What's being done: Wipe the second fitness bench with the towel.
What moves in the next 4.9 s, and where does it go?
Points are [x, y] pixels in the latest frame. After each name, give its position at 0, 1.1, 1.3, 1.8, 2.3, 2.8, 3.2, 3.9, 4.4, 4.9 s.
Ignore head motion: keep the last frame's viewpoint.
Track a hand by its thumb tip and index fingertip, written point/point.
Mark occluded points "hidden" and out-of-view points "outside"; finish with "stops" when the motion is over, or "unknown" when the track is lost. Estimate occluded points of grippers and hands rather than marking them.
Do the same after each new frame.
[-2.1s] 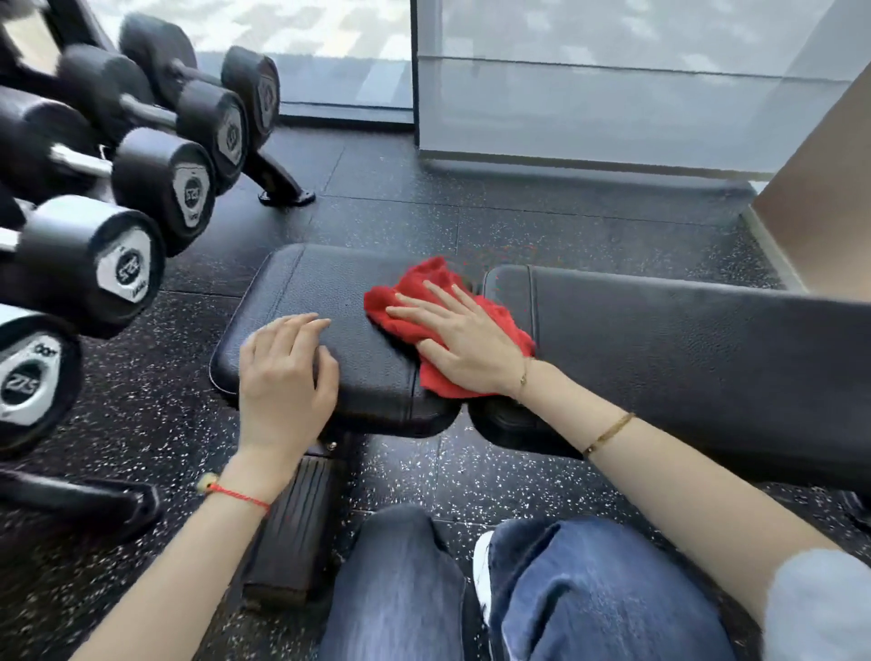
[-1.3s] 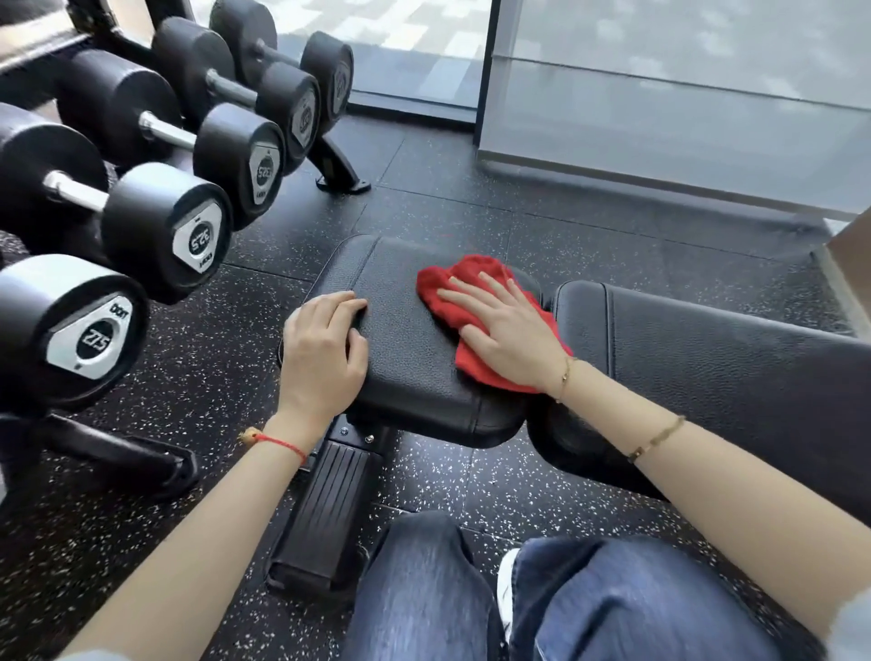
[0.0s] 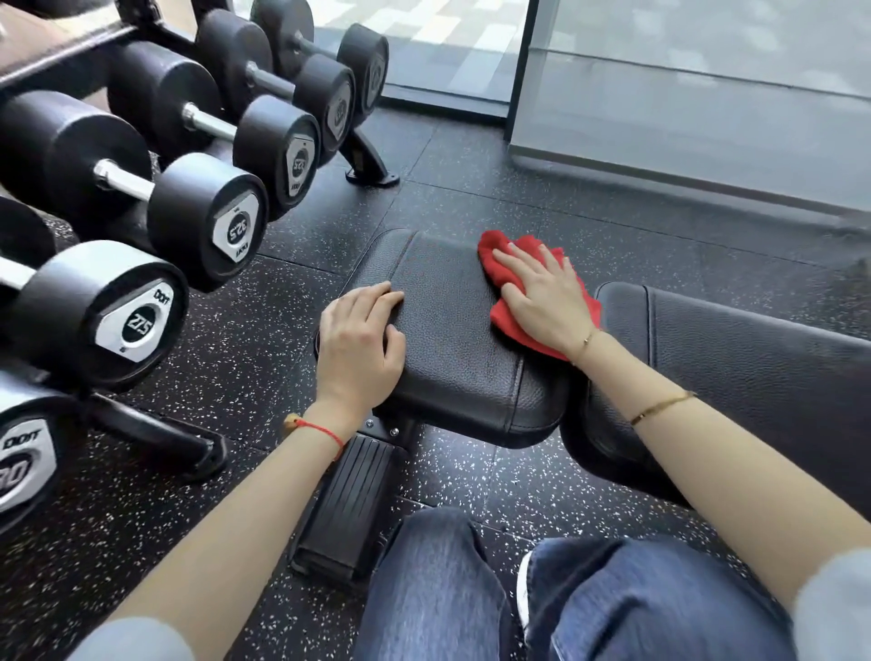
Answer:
red towel: [536, 294] [520, 349] [517, 294] [428, 347] [444, 302] [456, 272] [529, 281] [551, 302] [612, 335] [614, 364]
left hand: [391, 327]/[396, 299] [389, 329]/[395, 300] [381, 337]/[388, 312] [302, 362]/[307, 328] [356, 334]/[360, 309] [377, 323]/[380, 302] [377, 325]/[382, 303] [378, 328]/[380, 303] [461, 330]/[464, 306] [465, 336]/[467, 312]
right hand: [505, 285]/[495, 251] [508, 366]/[474, 323] [484, 289]/[468, 254] [416, 374]/[367, 342] [413, 316]/[384, 279] [417, 275]/[400, 243] [498, 276]/[485, 243] [515, 293]/[510, 257] [577, 330]/[579, 286] [588, 370]/[571, 322]

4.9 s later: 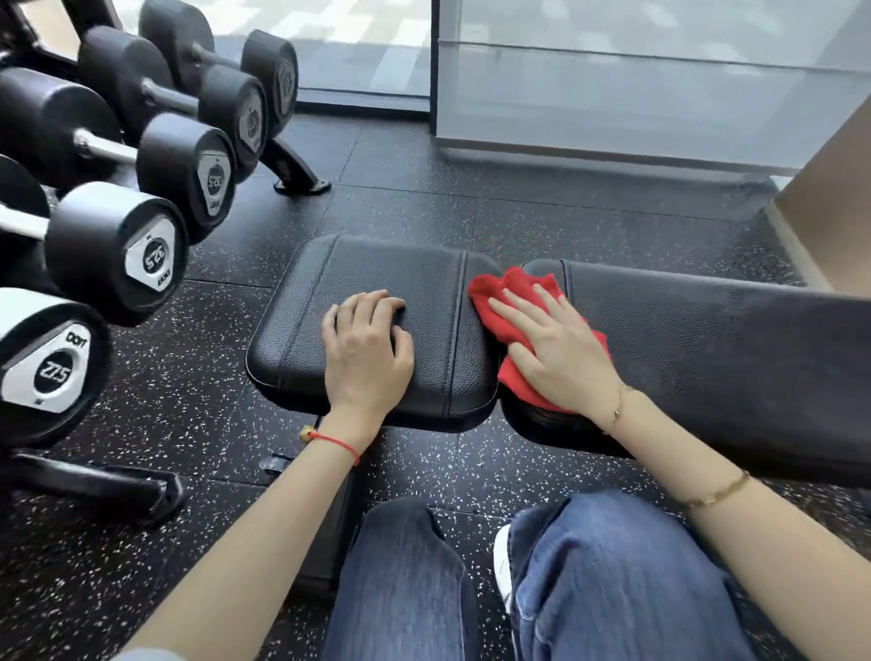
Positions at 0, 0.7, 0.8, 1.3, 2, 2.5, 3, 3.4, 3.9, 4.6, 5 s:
red towel: [538, 335] [573, 341] [588, 334] [581, 355] [621, 352] [698, 354] [696, 355] [753, 378] [761, 365] outside [813, 359]
left hand: [395, 330]/[395, 307] [395, 332]/[396, 306] [395, 332]/[395, 306] [471, 326]/[476, 302] [493, 341]/[496, 320] [493, 342]/[496, 320] [518, 340]/[520, 315] [658, 361]/[650, 334] [653, 365]/[655, 344] [664, 368]/[660, 344] [661, 367]/[659, 343]
right hand: [514, 345]/[494, 302] [552, 350]/[531, 303] [564, 335]/[551, 289] [548, 369]/[525, 320] [590, 360]/[570, 314] [655, 346]/[656, 303] [651, 348]/[651, 305] [719, 376]/[700, 332] [722, 371]/[701, 326] outside [778, 366]/[754, 323]

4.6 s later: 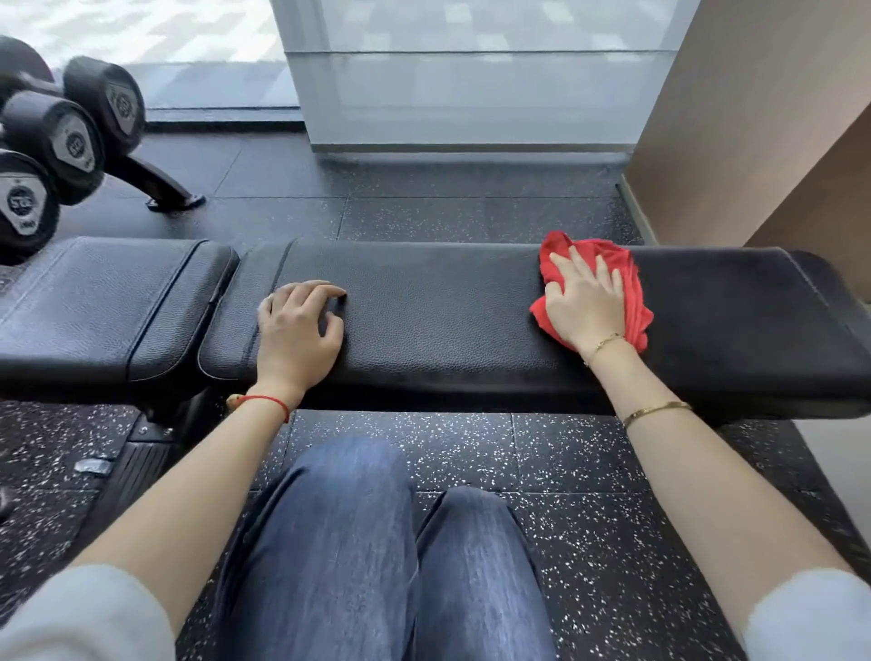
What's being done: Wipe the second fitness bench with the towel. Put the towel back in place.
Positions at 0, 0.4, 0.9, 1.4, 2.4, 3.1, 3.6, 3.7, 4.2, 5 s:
red towel: [592, 292] [476, 297] [594, 280] [572, 325] [505, 308] [480, 309] [454, 207] [443, 135] hidden hidden
left hand: [331, 318]/[342, 299] [329, 318]/[341, 298] [329, 320]/[339, 298] [393, 314]/[400, 297] [394, 313]/[399, 296] [392, 316]/[397, 295] [344, 199]/[355, 187] [320, 145]/[333, 129] outside unknown
right hand: [552, 285]/[553, 254] [442, 307]/[429, 272] [553, 273]/[552, 243] [538, 332]/[523, 293] [522, 299]/[551, 277] [482, 301]/[492, 287] [453, 197]/[463, 183] [441, 124]/[453, 112] unknown

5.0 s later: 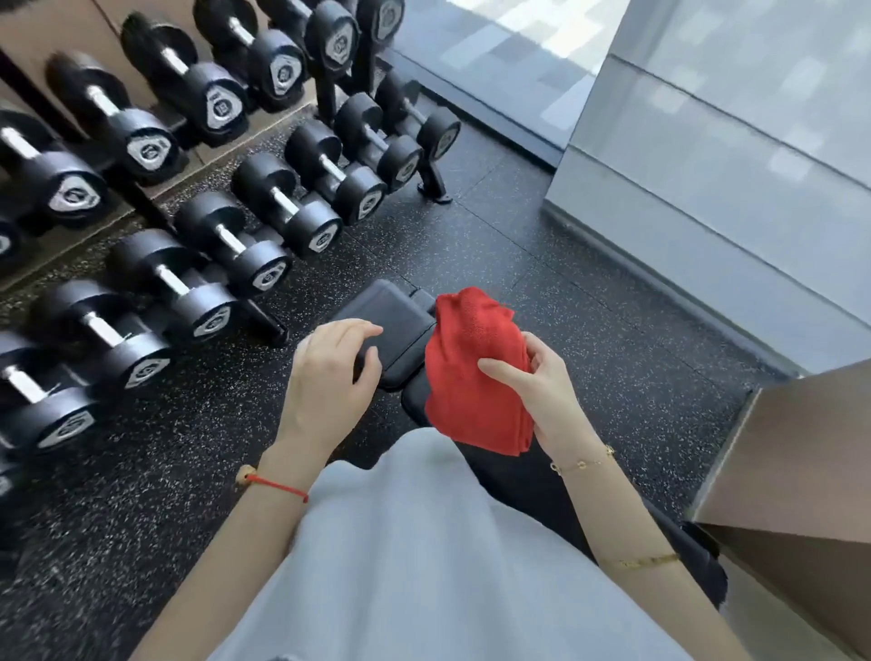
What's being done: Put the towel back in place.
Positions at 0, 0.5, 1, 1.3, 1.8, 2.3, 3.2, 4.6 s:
red towel: [478, 371] [344, 490] outside outside outside outside hidden outside
left hand: [368, 354]/[376, 335] [207, 578]/[208, 545] outside outside outside outside unknown
right hand: [477, 367]/[488, 347] [340, 486]/[340, 457] outside outside outside outside unknown

